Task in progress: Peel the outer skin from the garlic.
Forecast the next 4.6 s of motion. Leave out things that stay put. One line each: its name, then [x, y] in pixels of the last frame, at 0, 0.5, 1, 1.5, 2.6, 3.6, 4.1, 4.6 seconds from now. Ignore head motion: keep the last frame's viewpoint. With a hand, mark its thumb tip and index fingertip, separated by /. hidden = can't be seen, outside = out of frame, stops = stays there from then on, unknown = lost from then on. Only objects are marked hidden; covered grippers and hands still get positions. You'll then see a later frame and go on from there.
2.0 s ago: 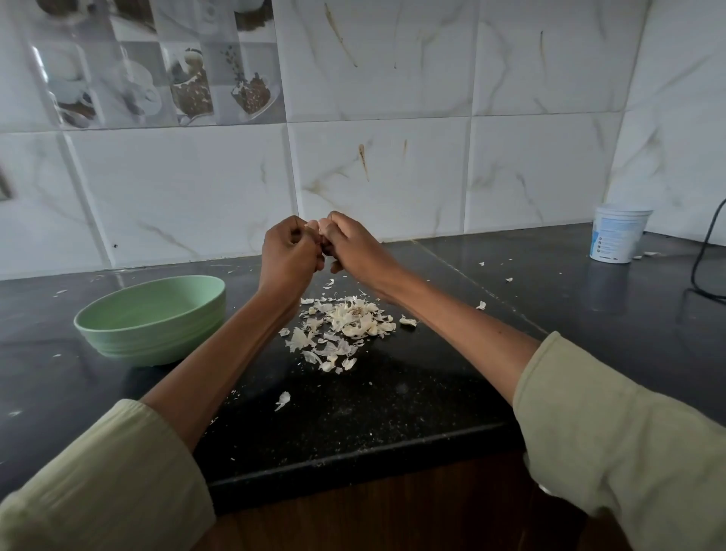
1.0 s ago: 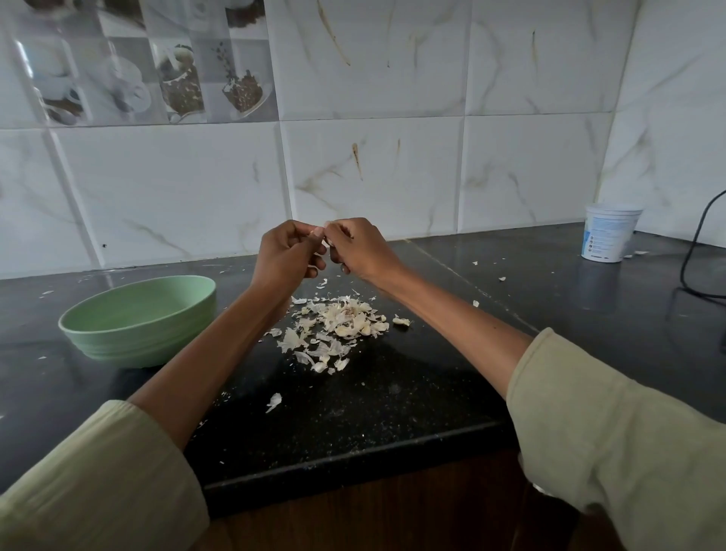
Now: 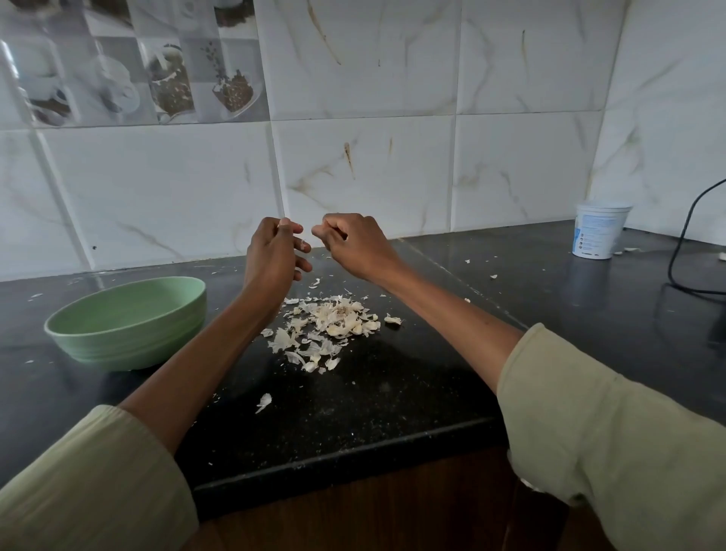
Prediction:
small garlic clove: [321, 237] [327, 239] [334, 240] [323, 257] hidden hidden hidden hidden
left hand: [281, 222]/[297, 231] [294, 240]/[307, 241] [318, 239]/[322, 239] [327, 265]/[327, 260] [176, 275]/[192, 279] [192, 256]/[205, 255] [297, 311]/[309, 304] [285, 290]/[295, 294]
right hand: [322, 227]/[339, 251] [328, 222]/[326, 246] [339, 251]/[333, 241] [338, 224]/[317, 251] [334, 227]/[330, 268] [328, 252]/[334, 283] [321, 263]/[332, 281] [321, 269]/[331, 280]

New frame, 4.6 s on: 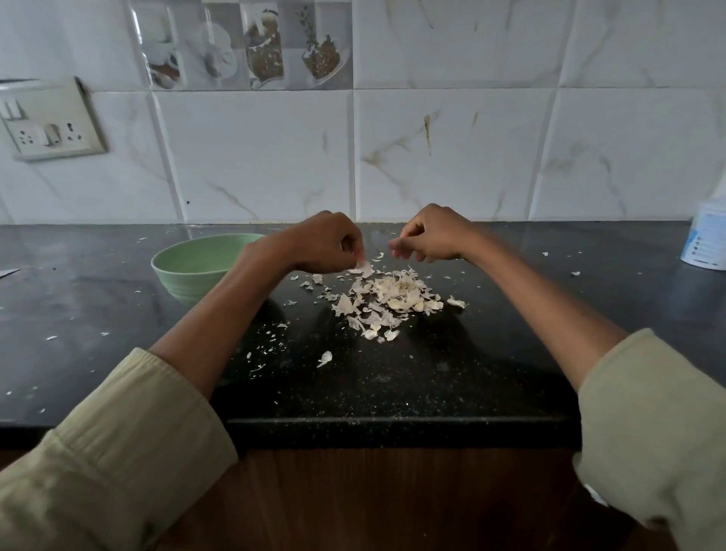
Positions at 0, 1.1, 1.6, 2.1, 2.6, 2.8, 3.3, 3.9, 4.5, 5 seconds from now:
small garlic clove: hidden hidden [339, 315] [327, 262] hidden hidden hidden hidden hidden hidden
small garlic clove: hidden hidden hidden hidden hidden hidden [382, 282] [383, 249] [394, 236] [389, 226]
left hand: [352, 259]/[360, 264] [338, 238]/[335, 257] [334, 247]/[329, 257] [313, 180]/[311, 207] [298, 168]/[304, 193] [337, 202]/[335, 221] [373, 232]/[371, 254] [367, 234]/[375, 249] [392, 235]/[387, 239] [385, 227]/[384, 239]
right hand: [388, 243]/[396, 255] [373, 258]/[378, 258] [342, 312]/[337, 305] [327, 254]/[331, 251] [282, 226]/[277, 227] [347, 239]/[358, 251] [382, 285]/[377, 279] [388, 252]/[383, 247] [401, 247]/[402, 238] [401, 233]/[398, 225]

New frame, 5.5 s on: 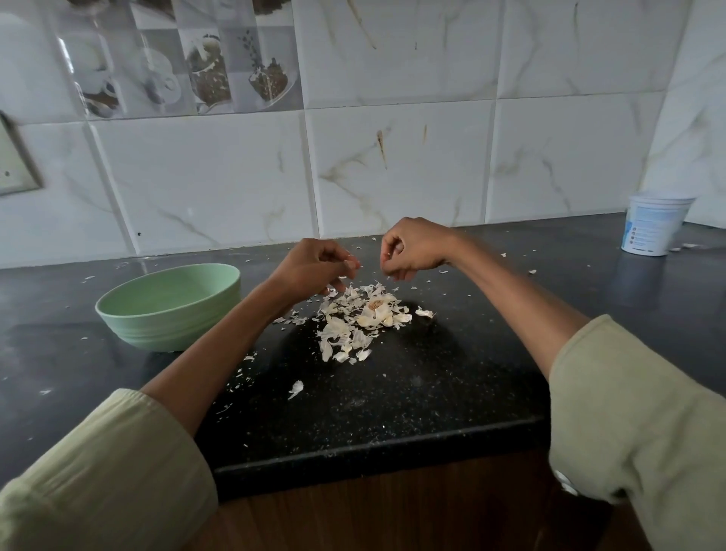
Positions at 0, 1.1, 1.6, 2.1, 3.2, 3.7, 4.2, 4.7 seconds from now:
small garlic clove: hidden [355, 247] [352, 235] [344, 235] [346, 232] [348, 232] [346, 218] [347, 212]
left hand: [351, 267]/[352, 268] [359, 257]/[357, 262] [351, 235]/[346, 243] [337, 230]/[338, 238] [342, 232]/[341, 239] [344, 240]/[342, 238] [349, 221]/[346, 229] [331, 209]/[334, 217]
right hand: [388, 270]/[388, 268] [362, 251]/[363, 246] [361, 240]/[361, 232] [353, 240]/[355, 232] [353, 237]/[352, 228] [348, 228]/[354, 234] [351, 220]/[353, 217] [350, 216]/[356, 233]

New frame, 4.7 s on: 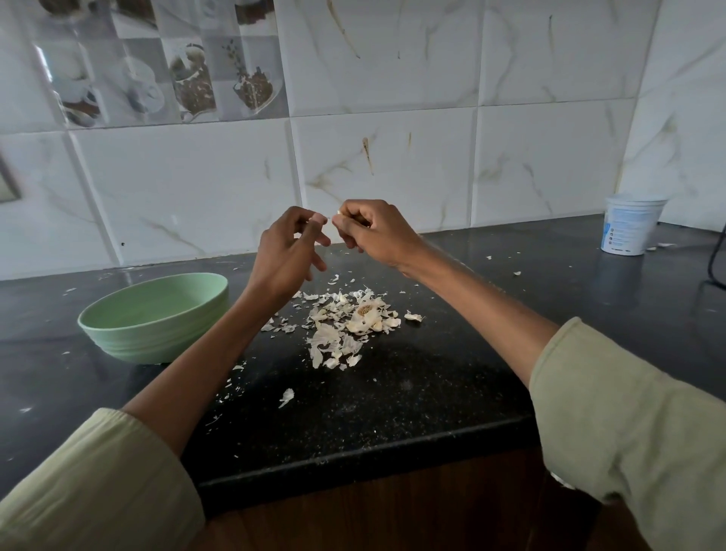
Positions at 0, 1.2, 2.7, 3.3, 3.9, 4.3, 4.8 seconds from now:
small garlic clove: [335, 218] hidden hidden [355, 247] [339, 243] [329, 241] [315, 238]
left hand: [318, 216]/[321, 224] [326, 234]/[344, 256] [333, 255]/[338, 265] [353, 246]/[356, 244] [355, 260]/[354, 249] [325, 245]/[331, 234] [314, 240]/[314, 239]
right hand: [338, 222]/[344, 240] [333, 243]/[341, 263] [341, 215]/[310, 240] [389, 210]/[332, 224] [377, 198]/[328, 228] [347, 201]/[324, 233] [315, 240]/[329, 246]

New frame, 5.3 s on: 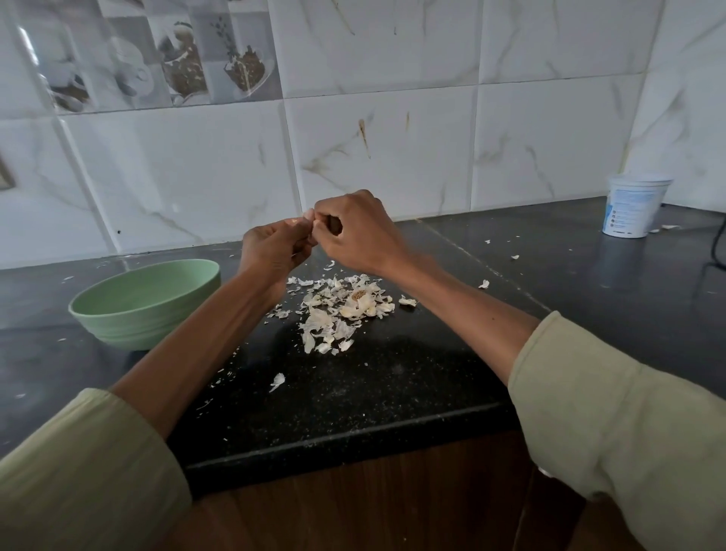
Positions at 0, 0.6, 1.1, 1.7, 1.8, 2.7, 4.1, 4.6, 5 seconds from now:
small garlic clove: hidden hidden hidden hidden [362, 310] [352, 253] [327, 230] hidden hidden
left hand: [312, 222]/[315, 229] [228, 205]/[238, 216] [189, 238]/[202, 260] [331, 269]/[338, 269] [331, 265]/[338, 265] [365, 281]/[343, 259] [322, 232]/[322, 229] [321, 248]/[327, 243] [326, 251]/[333, 246]
right hand: [322, 222]/[323, 236] [328, 215]/[343, 250] [334, 242]/[351, 263] [376, 317]/[365, 302] [372, 313]/[366, 302] [354, 255]/[354, 254] [333, 236]/[339, 233] [375, 272]/[378, 269] [375, 277]/[375, 276]

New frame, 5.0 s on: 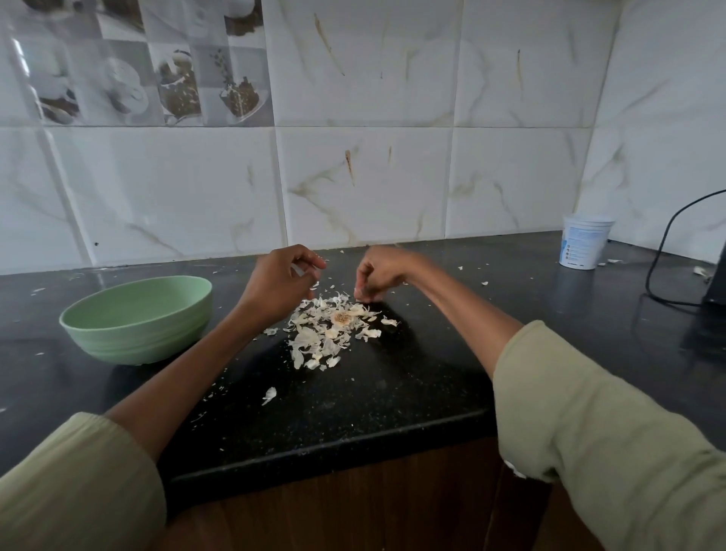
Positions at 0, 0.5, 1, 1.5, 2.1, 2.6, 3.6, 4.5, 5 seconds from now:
small garlic clove: hidden hidden [331, 272] [313, 251] [315, 247] [318, 241] [303, 245] [315, 242] [309, 246]
left hand: [314, 272]/[320, 268] [310, 272]/[317, 271] [327, 276]/[322, 272] [310, 251]/[306, 253] [311, 249]/[306, 253] [300, 247]/[310, 254] [300, 249]/[300, 256] [315, 259]/[307, 265] [306, 247]/[304, 248]
right hand: [357, 298]/[357, 297] [343, 267]/[348, 264] [337, 274]/[341, 271] [319, 257]/[321, 249] [320, 256]/[320, 246] [325, 252]/[319, 239] [309, 247]/[310, 249] [321, 255]/[317, 238] [315, 252]/[321, 243]

